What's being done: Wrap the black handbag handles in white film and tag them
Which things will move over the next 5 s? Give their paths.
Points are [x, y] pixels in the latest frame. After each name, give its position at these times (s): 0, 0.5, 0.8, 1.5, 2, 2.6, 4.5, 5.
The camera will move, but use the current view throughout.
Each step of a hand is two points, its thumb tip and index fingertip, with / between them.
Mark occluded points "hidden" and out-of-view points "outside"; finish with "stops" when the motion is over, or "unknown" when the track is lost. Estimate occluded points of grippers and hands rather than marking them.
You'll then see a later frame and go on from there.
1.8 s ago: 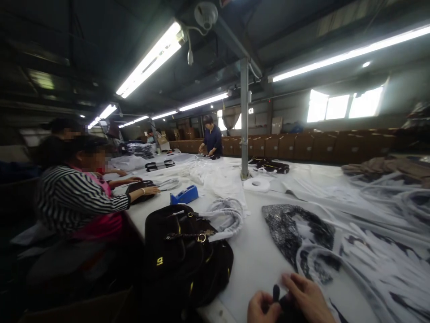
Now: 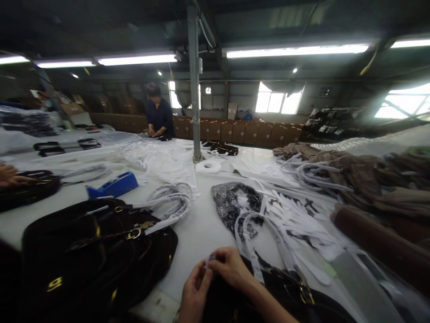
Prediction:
black handbag with white-wrapped handles: [265, 301] [266, 302] [267, 303] [268, 304] [271, 306] [278, 305] hidden outside
small white film wrap: [210, 261] [213, 261] [215, 260] [219, 260] [222, 257] [223, 262] hidden [220, 258]

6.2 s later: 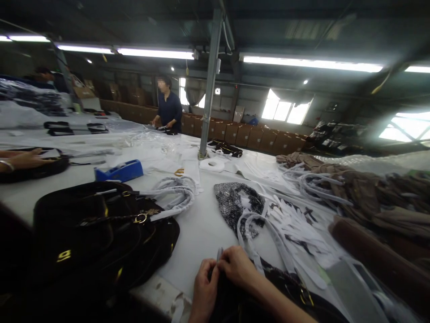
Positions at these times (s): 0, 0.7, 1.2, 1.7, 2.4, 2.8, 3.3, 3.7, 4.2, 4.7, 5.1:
black handbag with white-wrapped handles: [265, 301] [254, 275] [262, 296] [266, 300] [267, 295] [272, 308] [281, 305] [282, 310] [281, 308] [282, 307] [277, 305]
small white film wrap: [220, 255] [227, 259] [215, 256] [217, 256] [222, 254] [221, 256] [220, 257] [220, 258] [219, 258] stops
left hand: [218, 264]/[220, 269] [217, 264]/[217, 273] [217, 261]/[217, 270] [217, 263]/[218, 271] [218, 265]/[220, 263] [216, 277]/[221, 266] [223, 266]/[220, 267] [222, 269]/[218, 261] [221, 257]/[217, 252] [222, 261]/[214, 244] [221, 261]/[212, 244]
right hand: [222, 263]/[220, 269] [223, 265]/[225, 269] [235, 245]/[229, 240] [221, 263]/[217, 259] [221, 257]/[221, 263] [220, 258]/[218, 263] [218, 312]/[218, 288] [228, 311]/[226, 302] [235, 311]/[228, 303] [236, 273]/[230, 271] [220, 264]/[220, 269]

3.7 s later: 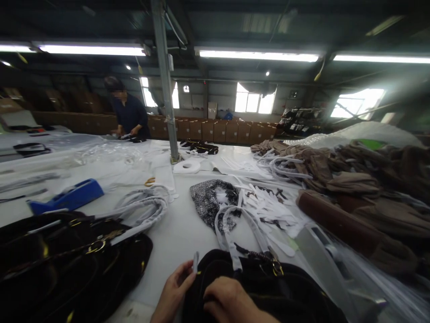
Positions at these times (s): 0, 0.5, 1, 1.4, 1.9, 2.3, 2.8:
black handbag with white-wrapped handles: [255, 289] [254, 288] [253, 287] [250, 287] [247, 287] stops
left hand: [195, 272]/[195, 264] [195, 260]/[194, 255] [194, 264]/[188, 249] [193, 265]/[185, 249] [195, 267]/[196, 263] [196, 266]/[196, 266] [194, 263]/[194, 263]
right hand: [206, 311]/[203, 302] [212, 308]/[204, 302] [208, 271]/[204, 271] [195, 267]/[195, 272] [198, 264]/[197, 269] [199, 262]/[197, 268] [201, 262]/[195, 269]

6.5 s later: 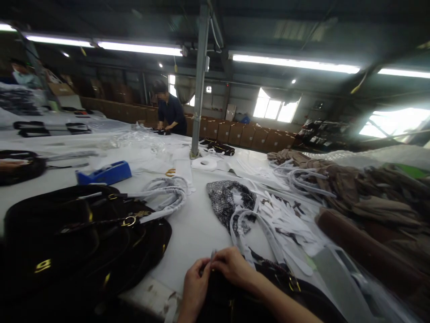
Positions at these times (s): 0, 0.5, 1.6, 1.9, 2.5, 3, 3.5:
left hand: [213, 261]/[215, 261] [212, 261]/[214, 262] [211, 262]/[211, 265] [210, 265]/[211, 270] [212, 265]/[213, 257] [209, 273]/[218, 266] [214, 261]/[214, 268]
right hand: [214, 265]/[211, 270] [216, 261]/[214, 266] [221, 266]/[214, 257] [215, 263]/[212, 259] [216, 263]/[216, 263] [215, 254]/[216, 256] [229, 241]/[226, 243]

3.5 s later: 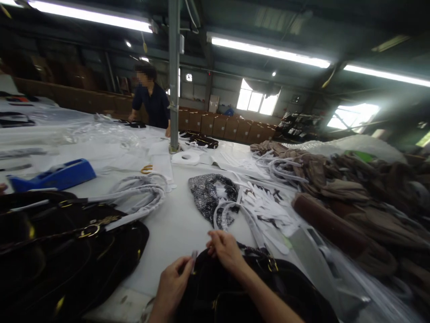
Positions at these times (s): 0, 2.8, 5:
black handbag with white-wrapped handles: [245, 289] [231, 280] [209, 267]
small white film wrap: [194, 258] [186, 253] [186, 253]
small white film wrap: hidden [216, 261] [201, 273]
left hand: [196, 259]/[197, 264] [204, 283]/[206, 282] unknown
right hand: [211, 236]/[208, 239] [216, 257]/[216, 259] [200, 285]/[202, 290]

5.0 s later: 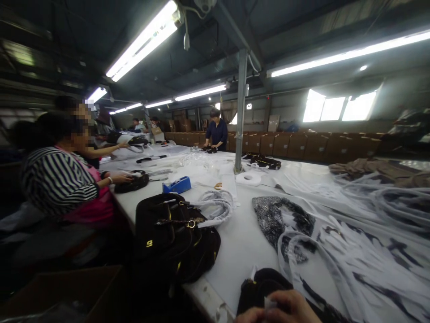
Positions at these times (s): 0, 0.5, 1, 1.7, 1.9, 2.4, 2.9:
black handbag with white-wrapped handles: [279, 301] [296, 320] outside outside outside outside outside
small white film wrap: [270, 304] [271, 307] [272, 310] [280, 309] [281, 308] stops

